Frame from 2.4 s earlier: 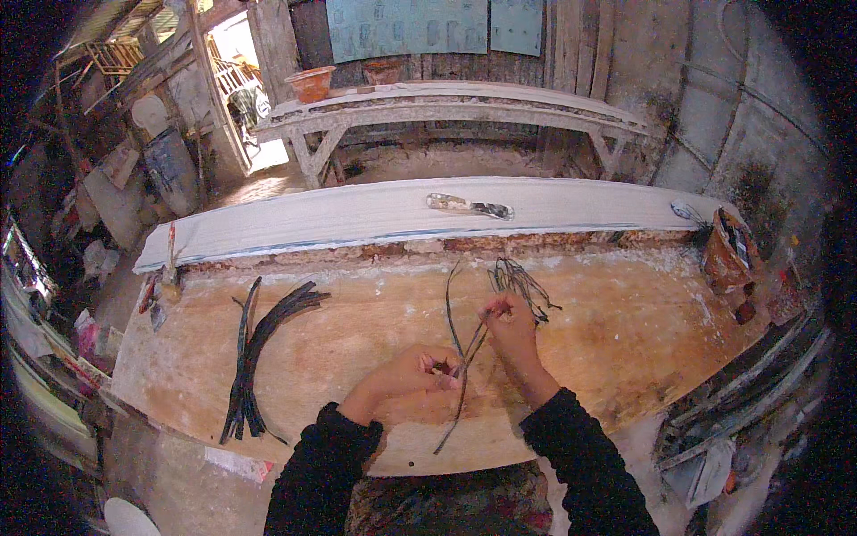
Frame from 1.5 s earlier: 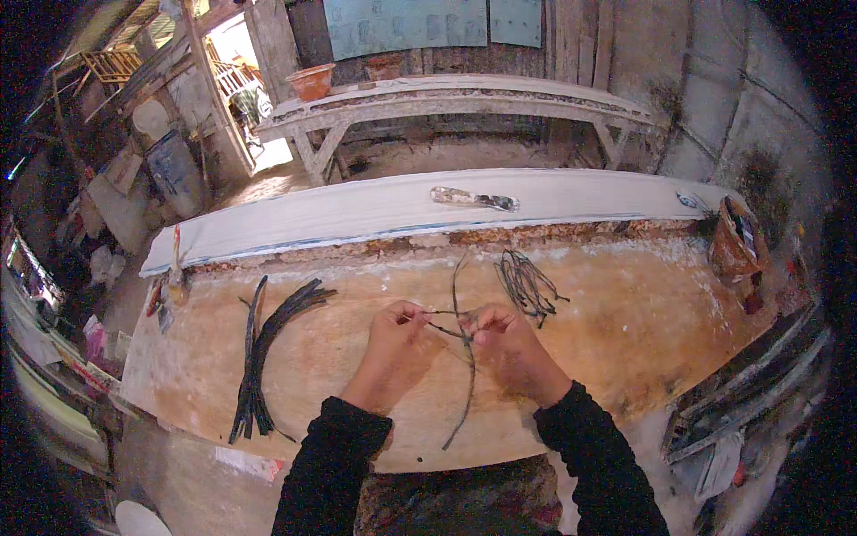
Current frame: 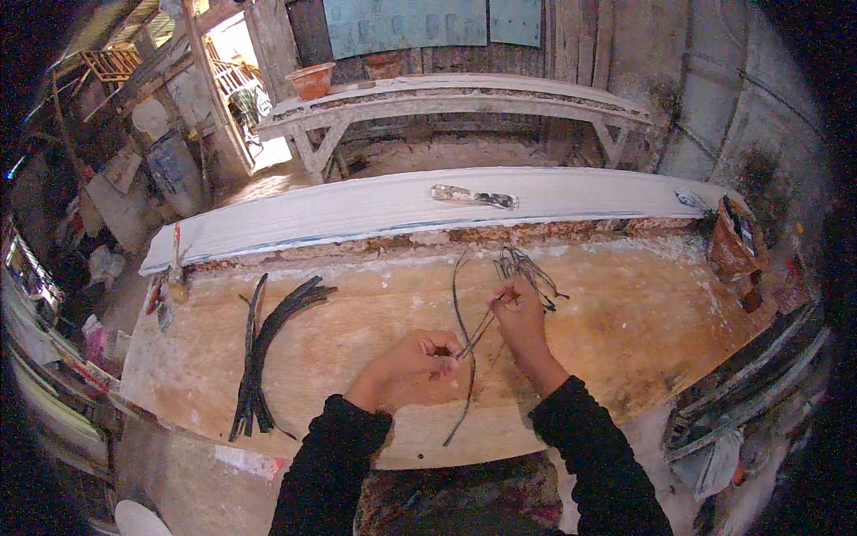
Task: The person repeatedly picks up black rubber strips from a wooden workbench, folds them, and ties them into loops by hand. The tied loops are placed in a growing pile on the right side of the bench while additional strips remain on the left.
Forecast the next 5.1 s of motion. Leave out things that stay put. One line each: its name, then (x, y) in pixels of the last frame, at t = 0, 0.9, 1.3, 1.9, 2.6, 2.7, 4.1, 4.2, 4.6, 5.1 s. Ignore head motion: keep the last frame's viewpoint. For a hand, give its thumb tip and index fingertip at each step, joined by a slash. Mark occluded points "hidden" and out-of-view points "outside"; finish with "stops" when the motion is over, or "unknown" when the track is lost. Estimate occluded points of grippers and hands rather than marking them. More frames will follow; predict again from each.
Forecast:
black rubber strip: (477, 334) (450, 322) (475, 320) (446, 330) (437, 306) (435, 314) (426, 342) (427, 341) (448, 329) (494, 335)
left hand: (457, 364)/(458, 359) (438, 325)/(435, 324) (451, 347)/(443, 349) (430, 313)/(424, 314) (417, 304)/(412, 306) (414, 303)/(410, 303) (418, 308)/(412, 309) (421, 309)/(416, 311) (436, 323)/(436, 317) (487, 376)/(481, 375)
right hand: (492, 303)/(496, 299) (461, 346)/(469, 341) (497, 300)/(500, 296) (466, 353)/(471, 348) (477, 323)/(478, 323) (469, 338)/(469, 340) (440, 379)/(434, 377) (445, 380)/(440, 378) (465, 351)/(474, 347) (490, 298)/(493, 296)

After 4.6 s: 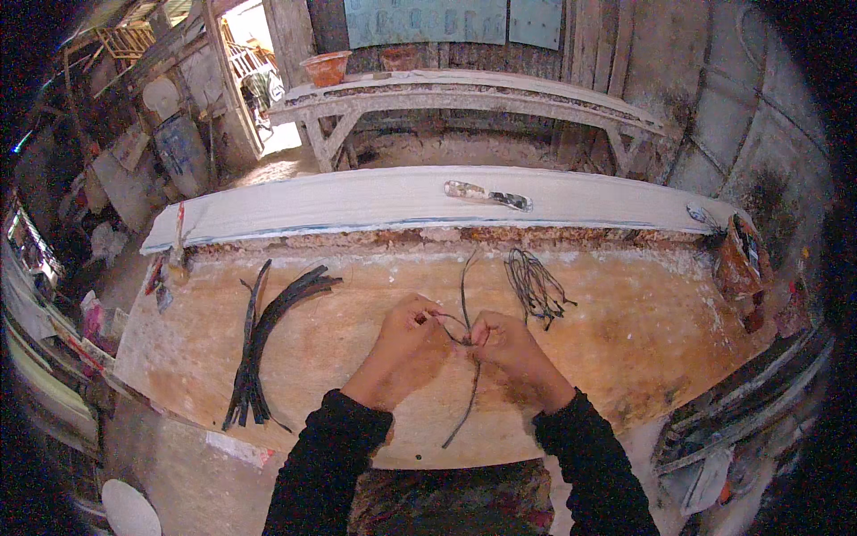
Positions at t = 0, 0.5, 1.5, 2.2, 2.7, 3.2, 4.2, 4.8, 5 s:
black rubber strip: (453, 328) (498, 338) (444, 334) (484, 327) (432, 311) (423, 319) (529, 289) hidden hidden
black rubber strip: (478, 362) (478, 362) (478, 362) (478, 362) (478, 362) (478, 362) (474, 348) (461, 322) (465, 310)
left hand: (440, 321)/(440, 315) (489, 379)/(484, 377) (434, 312)/(435, 314) (469, 364)/(462, 369) (402, 289)/(402, 298) (393, 287)/(395, 295) (485, 394)/(469, 384) (463, 347)/(456, 334) (442, 324)/(438, 314)
right hand: (468, 352)/(478, 349) (496, 299)/(499, 298) (460, 360)/(460, 353) (492, 302)/(493, 300) (463, 334)/(467, 344) (452, 349)/(455, 357) (537, 289)/(540, 281) (476, 326)/(476, 322) (479, 320)/(479, 312)

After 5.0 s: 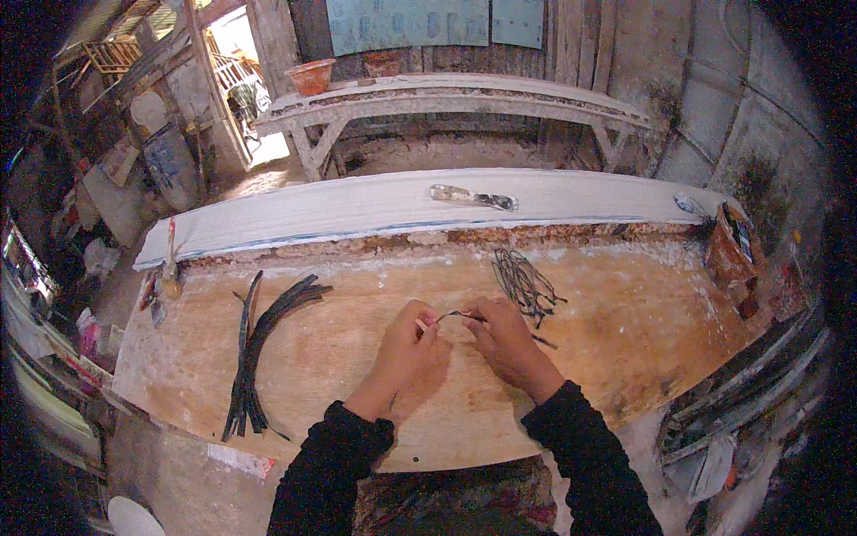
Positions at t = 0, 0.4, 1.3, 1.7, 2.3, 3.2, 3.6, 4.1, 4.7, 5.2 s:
black rubber strip: (454, 312) (433, 301) (407, 303) (466, 295) (456, 288) (434, 299) (427, 299) (417, 291) (431, 284) (454, 295)
left hand: (433, 327)/(429, 317) (398, 299)/(397, 294) (400, 312)/(401, 311) (454, 336)/(462, 334) (453, 331)/(460, 333) (451, 338)/(451, 331) (438, 326)/(442, 325) (423, 310)/(426, 315) (440, 324)/(438, 325) (443, 332)/(438, 322)
right hand: (469, 322)/(468, 313) (481, 304)/(480, 312) (532, 277)/(525, 255) (457, 323)/(464, 329) (454, 332)/(465, 333) (455, 330)/(459, 329) (452, 351)/(447, 340) (446, 350)/(445, 347) (457, 329)/(458, 331) (449, 361)/(449, 344)

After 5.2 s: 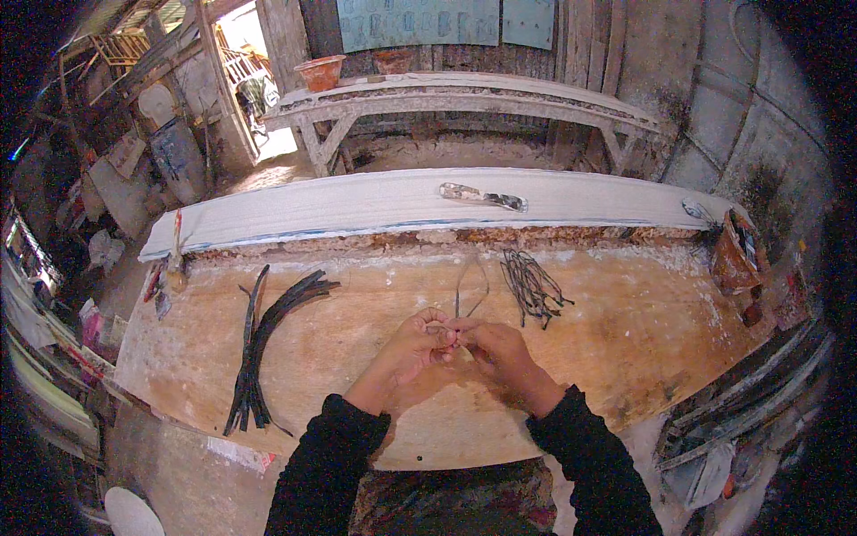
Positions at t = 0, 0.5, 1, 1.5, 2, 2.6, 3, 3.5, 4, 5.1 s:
black rubber strip: (469, 293) (484, 298) (466, 326) (473, 312) (468, 311) (458, 326) (460, 327) (458, 325) (459, 334) (461, 344)
left hand: (451, 331)/(446, 320) (463, 335)/(455, 322) (461, 342)/(460, 319) (459, 337)/(448, 303) (454, 337)/(451, 321) (452, 328)/(454, 321) (456, 335)/(459, 325) (458, 335)/(462, 329) (452, 326)/(450, 329) (453, 349)/(456, 342)
right hand: (456, 360)/(457, 343) (468, 330)/(471, 327) (468, 327)/(469, 330) (464, 333)/(461, 329) (460, 335)/(459, 330) (464, 329)/(458, 329) (465, 335)/(466, 332) (461, 334)/(467, 322) (463, 330)/(470, 326) (461, 344)/(469, 344)

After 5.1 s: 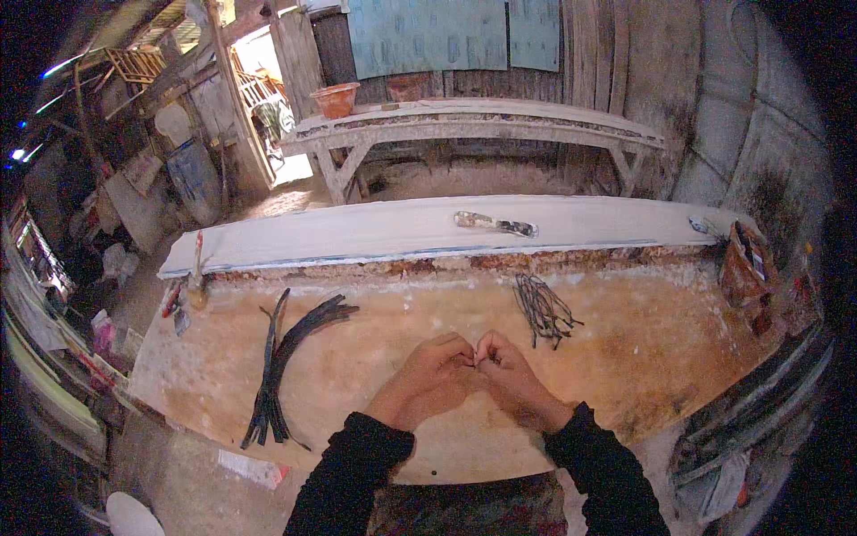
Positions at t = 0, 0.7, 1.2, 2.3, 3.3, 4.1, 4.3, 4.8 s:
black rubber strip: (474, 360) (471, 356) (481, 339) (454, 334) (443, 348) (503, 350) (488, 335) (439, 355)
left hand: (466, 365)/(469, 358) (475, 372)/(471, 356) (467, 352)/(466, 331) (435, 325)/(433, 324) (431, 318)/(426, 323) (487, 386)/(482, 384) (466, 356)/(457, 359) (424, 319)/(421, 320)
right hand: (474, 360)/(482, 360) (480, 352)/(488, 348) (494, 327)/(497, 311) (481, 358)/(479, 350) (466, 380)/(462, 375) (508, 318)/(511, 315) (511, 315)/(514, 310) (465, 384)/(457, 381)

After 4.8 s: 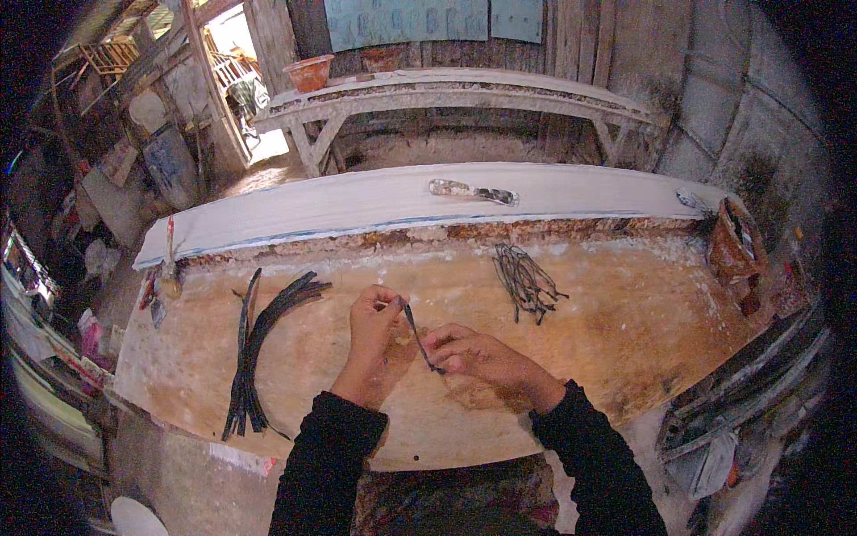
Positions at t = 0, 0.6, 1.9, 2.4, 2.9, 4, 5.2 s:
black rubber strip: (418, 338) (468, 327) (468, 314) (456, 308) (424, 339) (430, 324) (474, 312)
left hand: (401, 299)/(398, 300) (450, 340)/(449, 338) (444, 339)/(445, 337) (426, 316)/(423, 317) (411, 308)/(409, 307) (406, 301)/(402, 302) (450, 333)/(446, 334)
right hand: (445, 368)/(437, 365) (477, 310)/(482, 310) (478, 315)/(489, 312) (486, 300)/(492, 296) (443, 371)/(442, 373) (453, 347)/(456, 342) (494, 292)/(500, 289)

